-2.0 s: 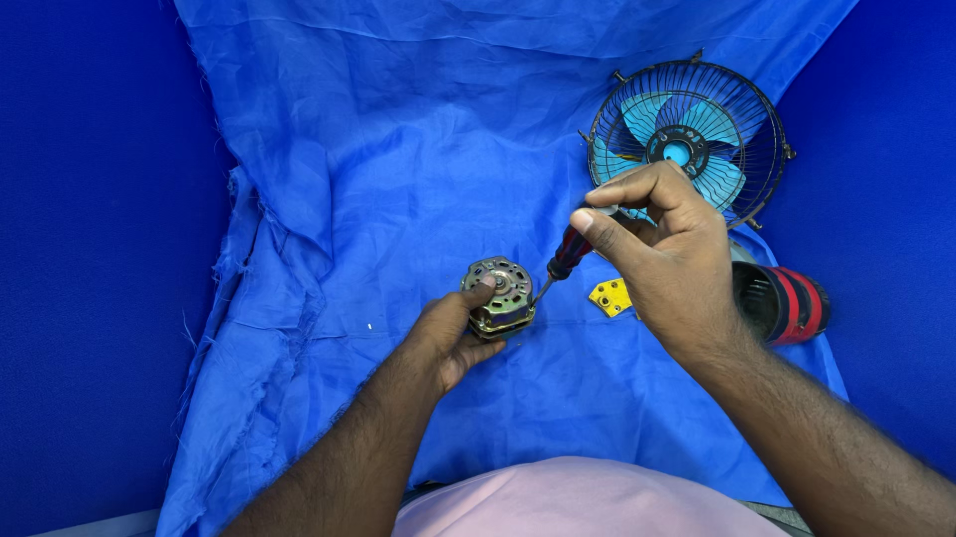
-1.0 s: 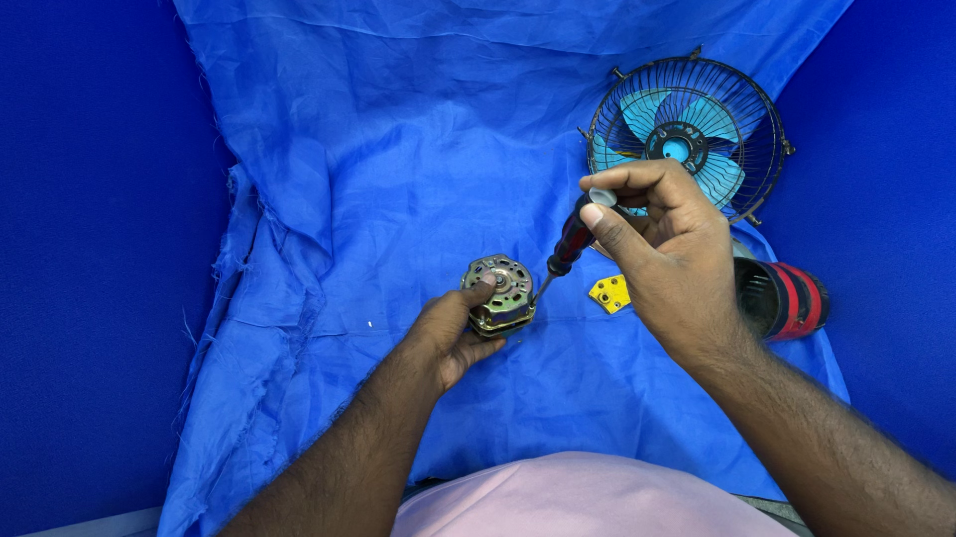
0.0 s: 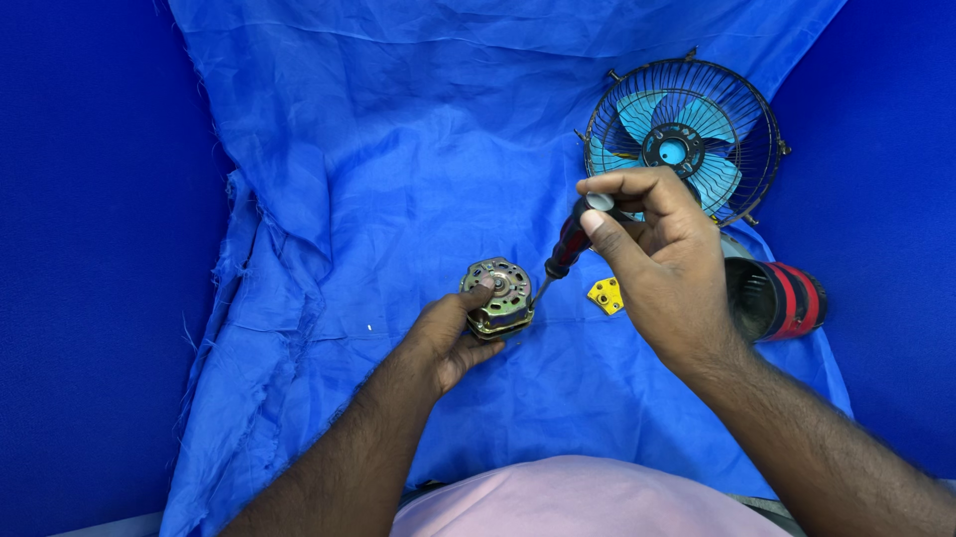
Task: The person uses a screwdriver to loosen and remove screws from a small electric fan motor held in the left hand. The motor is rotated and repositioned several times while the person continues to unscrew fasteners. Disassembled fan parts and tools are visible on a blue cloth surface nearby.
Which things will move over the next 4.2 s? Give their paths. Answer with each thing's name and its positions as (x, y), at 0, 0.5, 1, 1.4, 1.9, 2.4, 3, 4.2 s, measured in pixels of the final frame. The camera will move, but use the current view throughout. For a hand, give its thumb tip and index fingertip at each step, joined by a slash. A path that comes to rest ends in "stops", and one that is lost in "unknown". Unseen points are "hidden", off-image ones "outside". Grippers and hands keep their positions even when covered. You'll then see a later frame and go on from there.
small metal fan motor: (496, 297) (494, 297) (531, 291) (525, 299) (500, 311) (483, 296) stops
red and black screwdriver: (566, 251) (568, 248) (637, 218) (675, 221) (653, 253) (657, 249) (652, 235) (657, 244)
left hand: (485, 283)/(488, 299) (484, 280)/(486, 296) (518, 267)/(523, 284) (513, 269)/(526, 289) (489, 284)/(501, 303) (472, 265)/(485, 288) (476, 267)/(487, 294) (478, 275)/(490, 297)
right hand: (589, 222)/(592, 194) (595, 226)/(591, 183) (686, 160)/(705, 101) (746, 127)/(780, 98) (743, 187)/(765, 153) (737, 202)/(769, 159) (768, 197)/(771, 154) (746, 175)/(756, 149)

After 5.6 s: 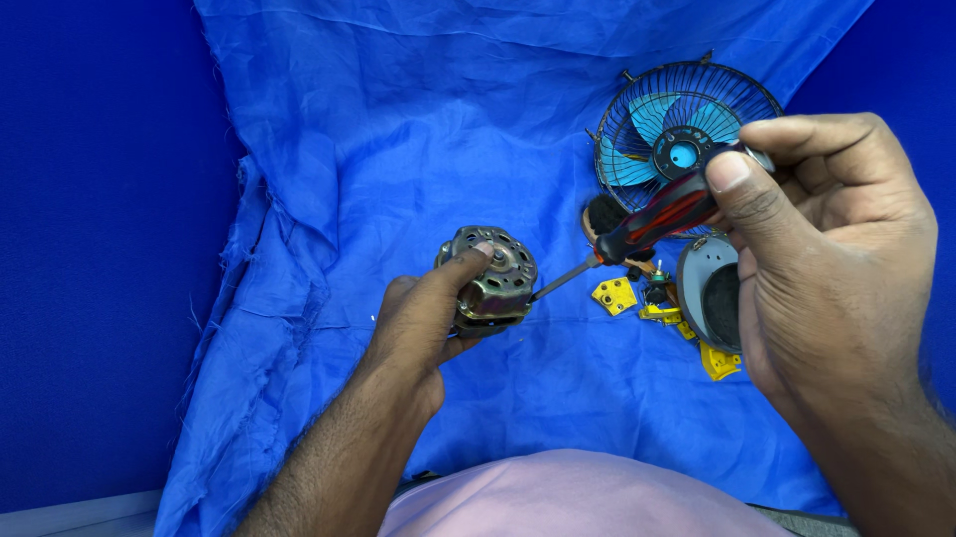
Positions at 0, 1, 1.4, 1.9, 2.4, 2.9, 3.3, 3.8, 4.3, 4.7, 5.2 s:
right hand: (727, 153)/(753, 116) (762, 144)/(781, 118) (746, 144)/(772, 126) (755, 148)/(780, 121) (752, 151)/(778, 119) (751, 154)/(786, 136) (786, 162)/(792, 128) (783, 167)/(789, 127) (776, 173)/(769, 123) (779, 176)/(788, 124) (772, 169)/(783, 130)

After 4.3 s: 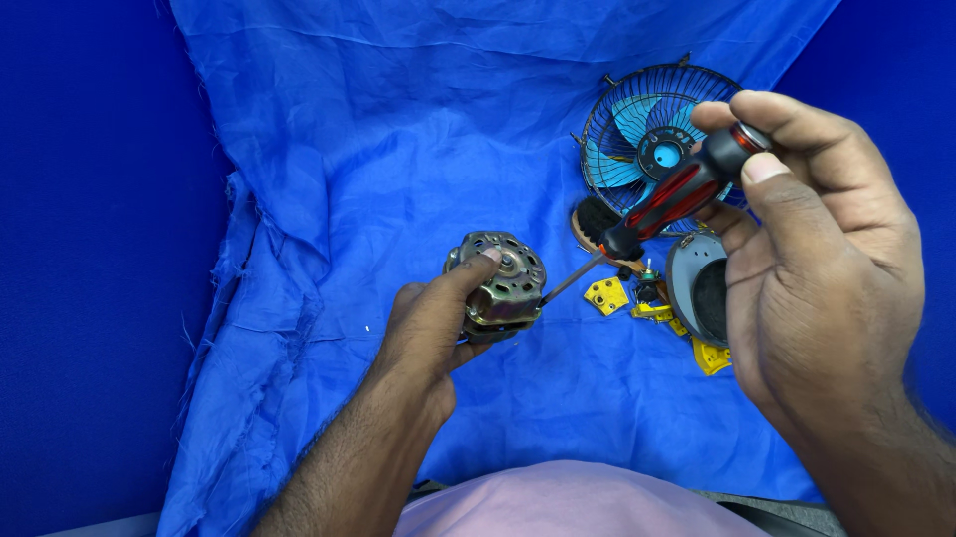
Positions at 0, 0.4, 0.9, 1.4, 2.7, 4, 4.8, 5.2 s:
right hand: (765, 169)/(756, 120) (767, 172)/(774, 121) (761, 165)/(770, 127) (763, 138)/(776, 108) (755, 134)/(784, 104) (747, 140)/(770, 137) (775, 137)/(787, 124) (758, 147)/(780, 131)

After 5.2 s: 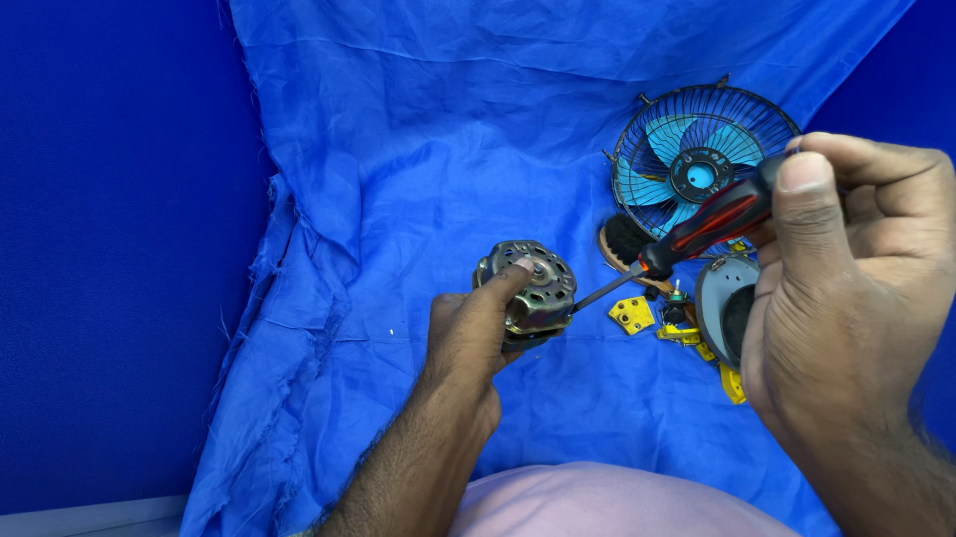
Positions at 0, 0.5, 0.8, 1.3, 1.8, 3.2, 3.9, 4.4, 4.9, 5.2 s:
small metal fan motor: (526, 292) (527, 294) (527, 290) (528, 291) (529, 291) (521, 285) (499, 280) (508, 309) (511, 311) (517, 311)
red and black screwdriver: (687, 239) (687, 242) (692, 232) (694, 230) (695, 237) (692, 236) (654, 295) (650, 306) (594, 349) (600, 360)
left hand: (528, 273)/(537, 288) (532, 274)/(540, 291) (533, 272)/(539, 290) (532, 271)/(540, 287) (533, 271)/(541, 290) (525, 267)/(534, 285) (511, 265)/(479, 280) (530, 335)/(486, 280) (541, 343)/(497, 282) (533, 346)/(495, 277)
right hand: (800, 170)/(823, 155) (789, 163)/(810, 152) (824, 182)/(830, 157) (809, 170)/(832, 152) (793, 162)/(826, 143) (779, 179)/(818, 145) (718, 282)/(714, 258) (709, 326)/(689, 333) (634, 364)/(612, 365) (632, 370)/(615, 371)

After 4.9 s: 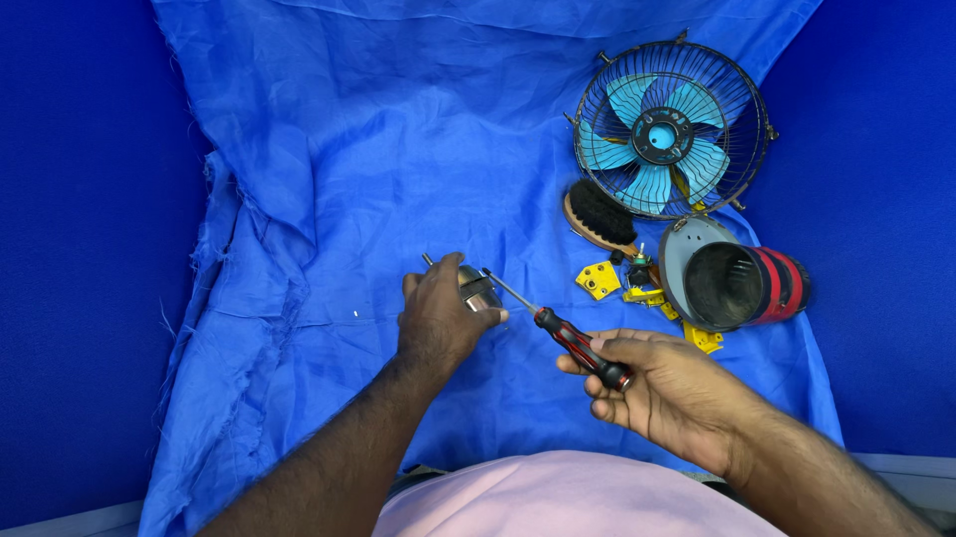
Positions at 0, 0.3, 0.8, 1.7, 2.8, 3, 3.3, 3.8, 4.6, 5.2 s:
small metal fan motor: (472, 291) (479, 291) (493, 281) stops
red and black screwdriver: (559, 330) (565, 340) (584, 329) (574, 353) (564, 354) (564, 352) (561, 352) (571, 334) stops
left hand: (505, 323)/(457, 260) (497, 327)/(454, 256) (487, 306)/(468, 267) (475, 288)/(476, 283) (473, 287)/(466, 287) (472, 287)/(465, 289) (472, 288)/(465, 288) (472, 288)/(468, 292) stops
right hand: (598, 343)/(577, 345) (597, 349)/(580, 349) (610, 341)/(594, 338) (587, 358)/(582, 374) (579, 371)/(576, 372) (576, 376)/(576, 361) (569, 380)/(576, 370) (583, 364)/(585, 346) (590, 357)/(587, 338) (582, 365)/(589, 347)

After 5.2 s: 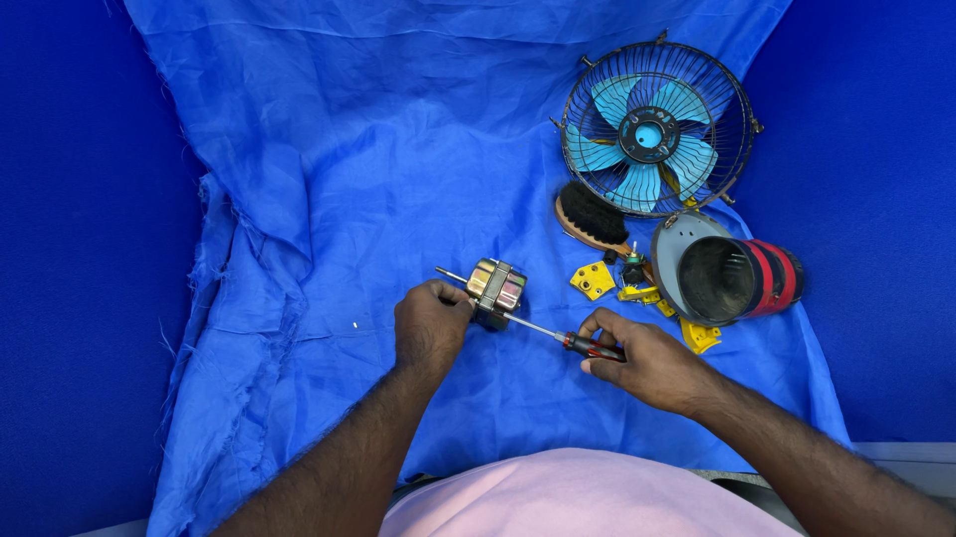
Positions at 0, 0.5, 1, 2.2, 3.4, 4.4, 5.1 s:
right hand: (582, 370)/(588, 351) (583, 370)/(585, 344) (584, 368)/(591, 350) (590, 370)/(591, 357) (594, 368)/(592, 378) (590, 375)/(591, 364) (590, 366)/(588, 356)

